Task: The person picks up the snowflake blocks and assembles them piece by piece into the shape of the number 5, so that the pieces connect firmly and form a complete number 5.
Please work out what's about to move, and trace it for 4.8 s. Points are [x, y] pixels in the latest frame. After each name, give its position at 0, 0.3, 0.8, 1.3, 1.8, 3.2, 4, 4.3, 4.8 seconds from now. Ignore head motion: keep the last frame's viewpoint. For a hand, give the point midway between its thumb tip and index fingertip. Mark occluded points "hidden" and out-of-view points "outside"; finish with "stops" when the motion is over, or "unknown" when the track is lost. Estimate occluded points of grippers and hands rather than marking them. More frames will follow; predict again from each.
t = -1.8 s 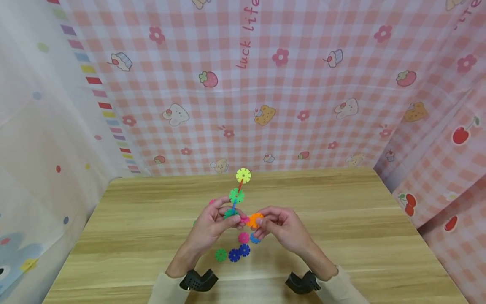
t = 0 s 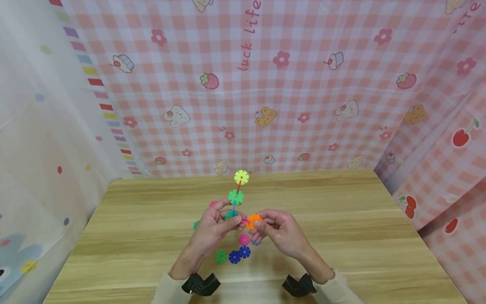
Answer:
left hand: [241, 207] [242, 208] [240, 212] [243, 213] [243, 219] [246, 214] [247, 210] stops
right hand: [251, 220] [250, 221] [250, 222] [252, 219] [252, 221] [254, 220] [256, 218] [254, 218] [253, 209]

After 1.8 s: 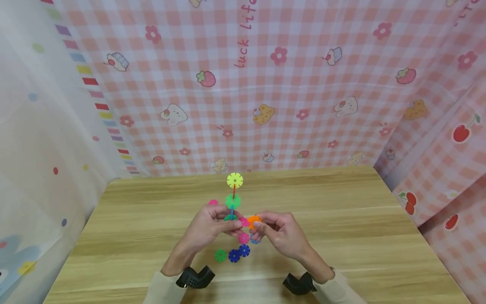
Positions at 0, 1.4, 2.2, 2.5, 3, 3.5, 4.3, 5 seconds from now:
multicolored snowflake block assembly: [232, 209] [239, 206] [242, 202] [241, 204] [239, 199] [237, 201] [229, 211] [219, 208]
orange snowflake block: [254, 220] [257, 218] [259, 215] [257, 216] [255, 211] [254, 212] [250, 216] [238, 215]
right hand: [251, 221] [253, 219] [255, 217] [253, 217] [251, 208] [249, 212] [246, 217] [256, 225]

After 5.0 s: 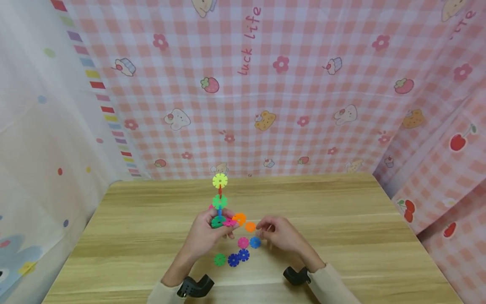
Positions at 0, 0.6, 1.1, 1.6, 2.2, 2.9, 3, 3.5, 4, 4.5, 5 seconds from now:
multicolored snowflake block assembly: [220, 211] [220, 208] [221, 208] [221, 207] [222, 209] [223, 213] [223, 213] [224, 213] [216, 208] [215, 207] [212, 204]
light blue snowflake block: [255, 242] [255, 242] [261, 219] [255, 220] [255, 225] [251, 230] [251, 230] [251, 229] [245, 220] [243, 220] [243, 217]
right hand: [256, 229] [253, 238] [257, 220] [252, 219] [251, 223] [251, 229] [251, 230] [250, 227] [251, 230] [247, 221] [250, 224]

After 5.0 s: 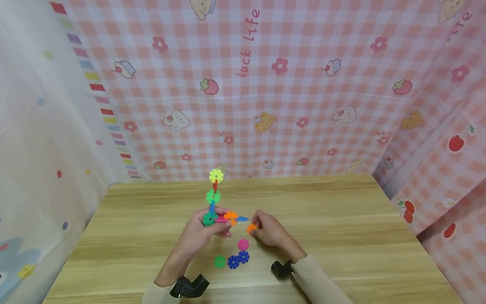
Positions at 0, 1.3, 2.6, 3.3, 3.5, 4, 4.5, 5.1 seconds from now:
multicolored snowflake block assembly: [212, 206] [210, 204] [214, 208] [209, 204] [210, 206] [208, 207] [206, 208] [218, 196]
light blue snowflake block: [242, 219] [239, 221] [238, 228] [238, 223] [239, 224] [237, 223] [236, 224] [246, 215]
orange snowflake block: [252, 228] [253, 222] [249, 225] [249, 221] [250, 221] [248, 220] [246, 221] [257, 214]
left hand: [231, 215] [232, 217] [234, 224] [234, 218] [234, 220] [241, 220] [243, 221] [216, 201]

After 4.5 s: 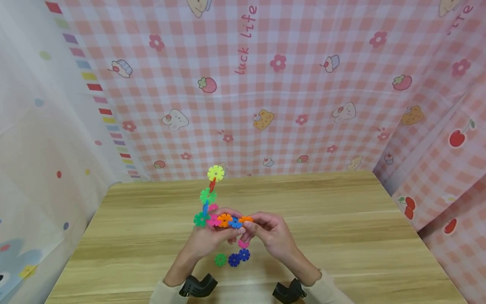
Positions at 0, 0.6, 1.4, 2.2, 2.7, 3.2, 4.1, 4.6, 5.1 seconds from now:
multicolored snowflake block assembly: [206, 207] [217, 195] [222, 190] [210, 192] [213, 188] [214, 189] [198, 201] [192, 203] [190, 202]
orange snowflake block: [225, 220] [235, 211] [232, 208] [222, 211] [217, 210] [217, 211] [212, 219] [207, 218] [206, 217]
light blue snowflake block: [235, 223] [245, 214] [239, 215] [232, 218] [226, 220] [226, 221] [221, 223] [216, 224] [216, 222]
orange snowflake block: [245, 220] [256, 212] [247, 214] [242, 218] [234, 225] [234, 227] [231, 225] [227, 221] [225, 220]
left hand: [243, 219] [215, 200] [245, 212] [238, 213] [223, 194] [227, 201] [233, 220] [230, 220] [227, 218]
right hand: [242, 221] [251, 215] [245, 215] [240, 220] [234, 227] [235, 229] [247, 219] [244, 232] [242, 238]

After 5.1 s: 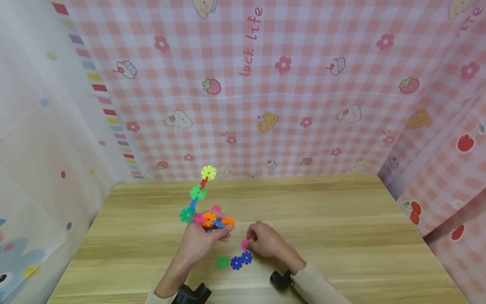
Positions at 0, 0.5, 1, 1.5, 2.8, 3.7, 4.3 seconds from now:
multicolored snowflake block assembly: [194, 203] [195, 199] [204, 196] [209, 195] [225, 208] [231, 201] [234, 196]
orange snowflake block: [209, 219] [209, 217] [217, 216] [219, 218] [227, 234] [228, 225] [229, 221]
light blue snowflake block: [219, 224] [220, 221] [228, 222] [229, 225] [234, 245] [233, 237] [232, 232]
orange snowflake block: [228, 222] [229, 221] [237, 224] [238, 229] [242, 253] [240, 243] [238, 236]
pink snowflake block: [245, 244] [248, 235] [253, 219] [253, 221] [249, 247] [247, 244] [245, 241]
left hand: [230, 220] [230, 219] [237, 222] [239, 230] [240, 251] [241, 238] [245, 237]
right hand: [245, 240] [247, 233] [251, 219] [251, 221] [250, 241] [246, 237] [245, 234]

